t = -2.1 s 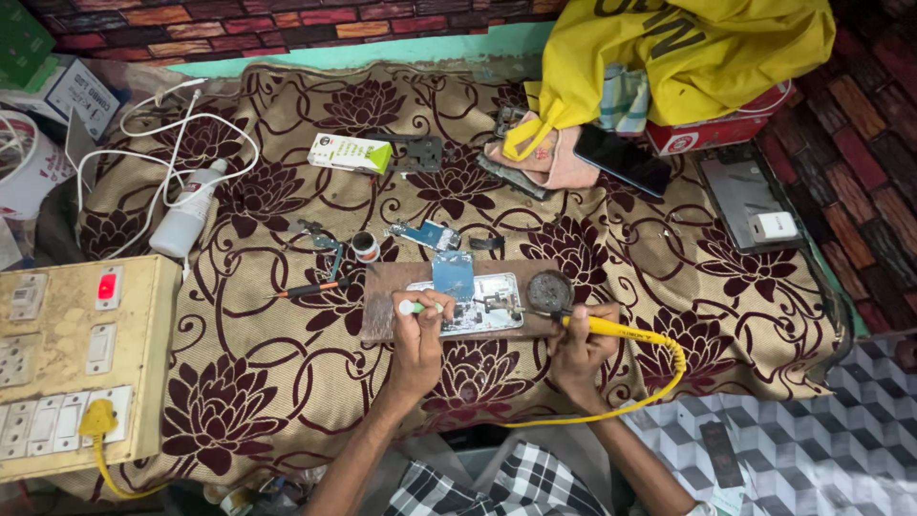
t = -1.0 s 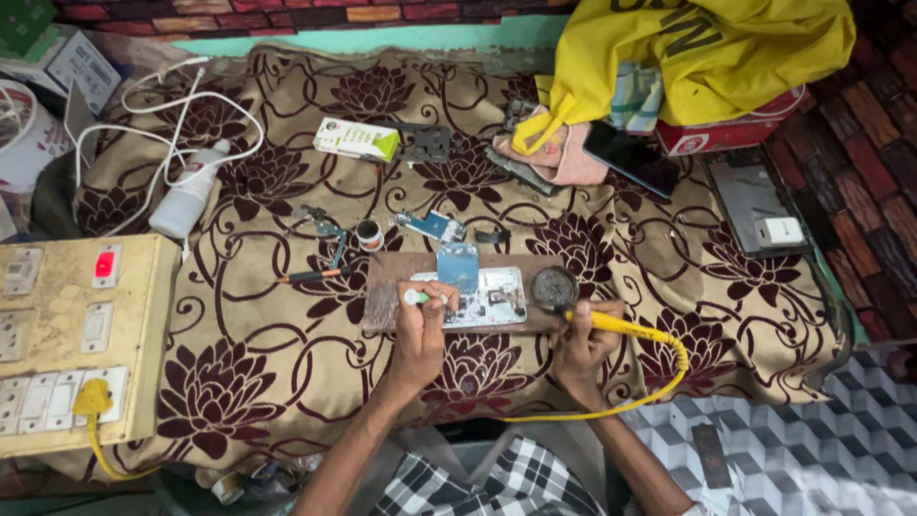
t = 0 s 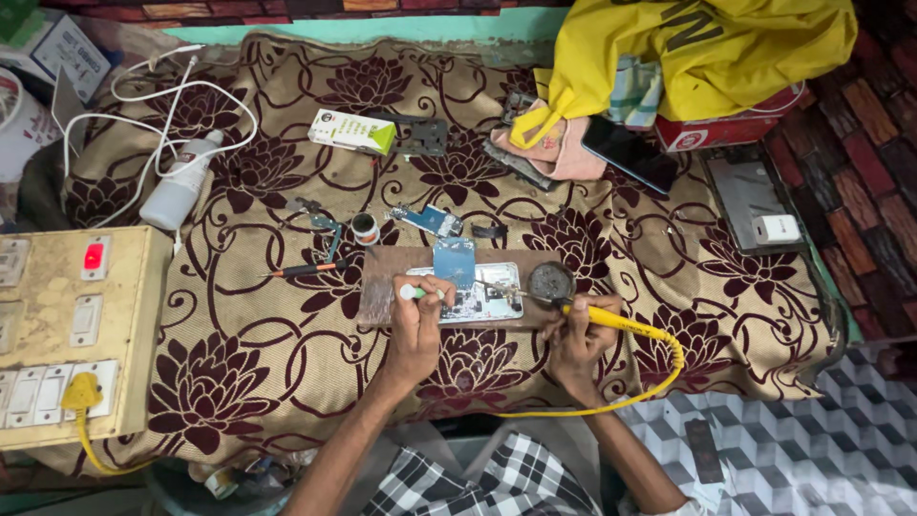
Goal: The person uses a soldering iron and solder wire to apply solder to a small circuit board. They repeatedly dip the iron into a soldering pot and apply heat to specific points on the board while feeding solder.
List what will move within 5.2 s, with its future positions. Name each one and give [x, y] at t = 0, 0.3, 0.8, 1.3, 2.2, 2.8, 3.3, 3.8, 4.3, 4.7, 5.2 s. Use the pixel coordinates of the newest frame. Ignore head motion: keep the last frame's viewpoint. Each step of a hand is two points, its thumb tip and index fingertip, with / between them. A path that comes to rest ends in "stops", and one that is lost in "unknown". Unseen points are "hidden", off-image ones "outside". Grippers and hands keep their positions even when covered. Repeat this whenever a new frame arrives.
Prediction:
right hand: [579, 303]/[579, 306] [580, 306]/[585, 307] [581, 304]/[586, 305] [583, 305]/[586, 304] [600, 303]/[595, 298] [585, 299]/[584, 305] [585, 303]/[584, 308] stops

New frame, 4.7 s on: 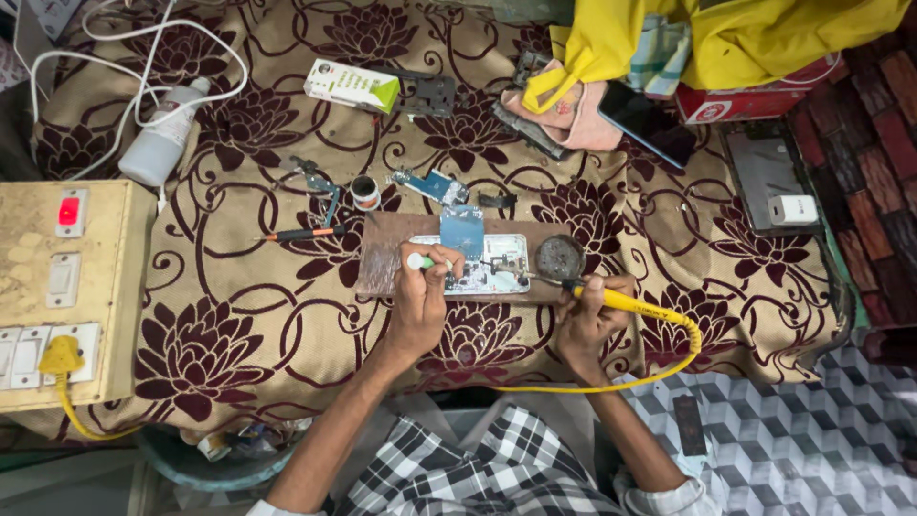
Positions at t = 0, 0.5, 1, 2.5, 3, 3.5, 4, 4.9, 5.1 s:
yellow soldering iron: [609, 297] [611, 298] [611, 301] [602, 268] [606, 252] [632, 271] [615, 296] stops
right hand: [596, 282]/[594, 286] [599, 285]/[596, 286] [599, 285]/[595, 290] [585, 247]/[589, 266] [585, 237]/[577, 259] [617, 259]/[613, 258] [598, 281]/[605, 281] [594, 286]/[599, 283] [594, 288]/[602, 286]

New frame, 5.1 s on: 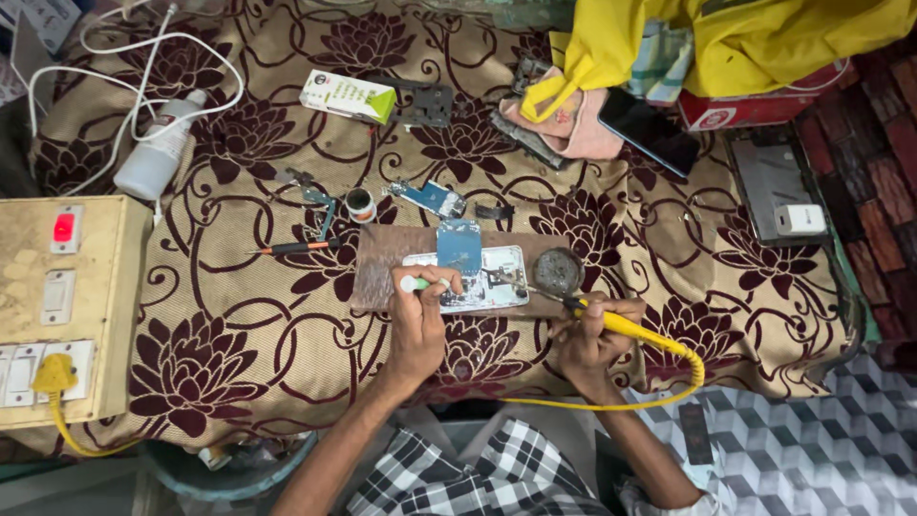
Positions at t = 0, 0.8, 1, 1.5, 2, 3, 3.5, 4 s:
yellow soldering iron: [613, 321] [609, 324] [607, 319] [606, 325] [604, 323] [613, 317] [609, 321] [597, 343]
right hand: [595, 308]/[603, 305] [592, 311]/[600, 309] [590, 305]/[599, 303] [591, 309]/[596, 307] [585, 324]/[597, 300] [605, 303]/[596, 304] [597, 306]/[593, 306] [576, 320]/[584, 324]

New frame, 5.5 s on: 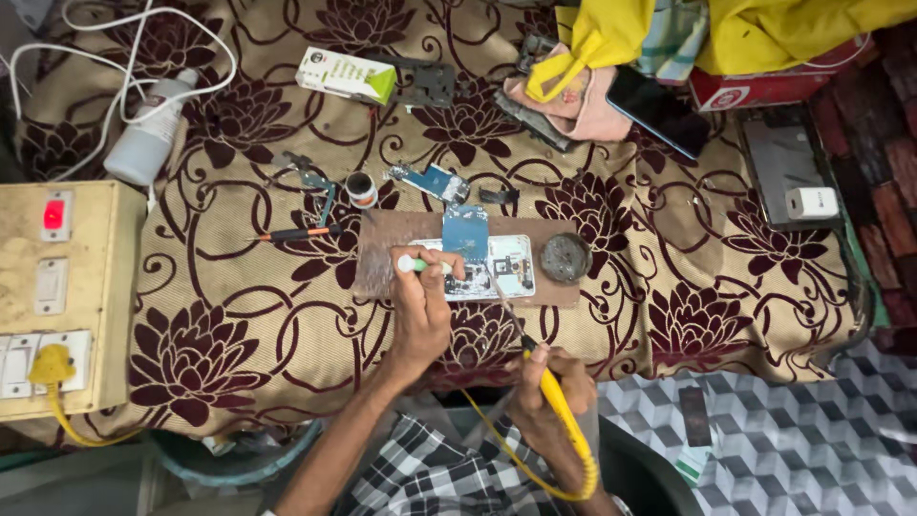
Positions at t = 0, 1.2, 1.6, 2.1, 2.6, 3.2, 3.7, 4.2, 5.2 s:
yellow soldering iron: [546, 383] [609, 333] [606, 339] [611, 338] [610, 326] [624, 314] [612, 320] [616, 315] [610, 320]
green and white screwdriver: [417, 265] [418, 264] [419, 264] [421, 263] [417, 262] [390, 268] [401, 261] [407, 270] [409, 234]
left hand: [434, 264]/[434, 263] [435, 258]/[434, 260] [432, 257]/[435, 261] [437, 260]/[437, 261] [430, 257]/[437, 259] [401, 261]/[411, 256] [400, 260]/[417, 259] [421, 264]/[424, 264] [406, 228]/[420, 222]
right hand: [527, 365]/[532, 357] [607, 308]/[591, 312] [599, 317]/[587, 315] [607, 315]/[592, 315] [599, 308]/[595, 294] [604, 288]/[599, 291] [597, 303]/[602, 300] [602, 295]/[602, 292] [599, 308]/[606, 295]

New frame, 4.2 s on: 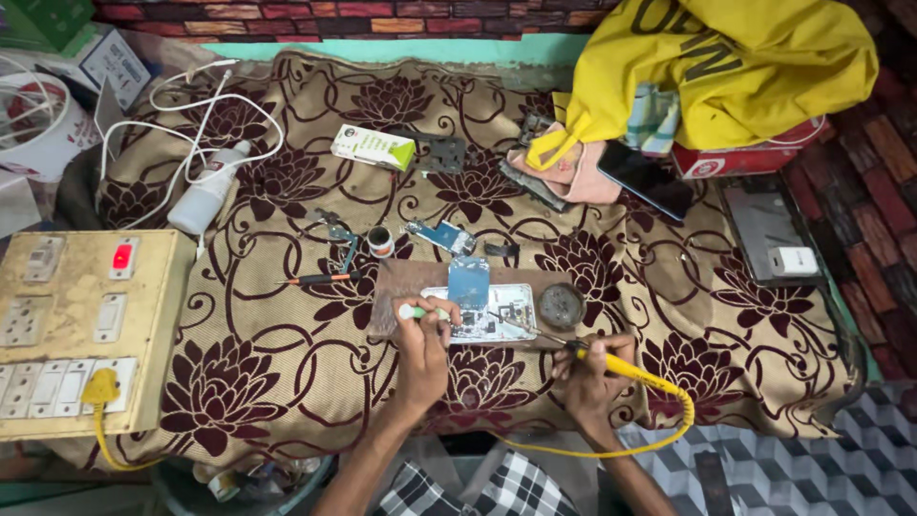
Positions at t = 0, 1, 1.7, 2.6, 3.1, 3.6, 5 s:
green and white screwdriver: [417, 312] [420, 281] [430, 273] [433, 284] [434, 295] [429, 299] [417, 304]
left hand: [430, 307]/[432, 308] [418, 276]/[431, 271] [435, 271]/[449, 275] [437, 287]/[450, 284] [443, 303]/[451, 296] [442, 302]/[444, 303] [433, 303]/[432, 304]

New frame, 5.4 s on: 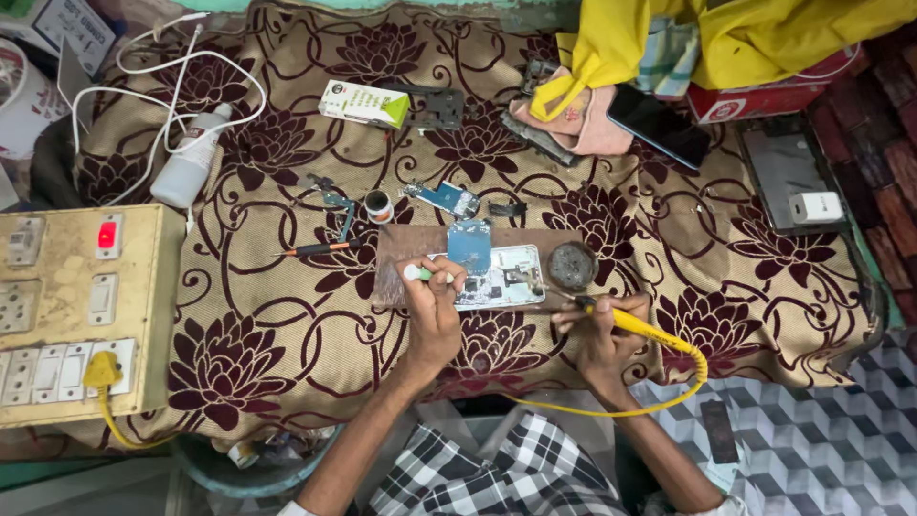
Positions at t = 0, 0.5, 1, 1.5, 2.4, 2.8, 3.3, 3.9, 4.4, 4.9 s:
right hand: [604, 305]/[605, 304] [598, 302]/[599, 301] [599, 302]/[599, 303] [596, 298]/[600, 299] [588, 301]/[600, 285] [606, 294]/[604, 285] [592, 307]/[599, 291] [598, 301]/[598, 301] [596, 302]/[598, 300] [601, 294]/[602, 294]

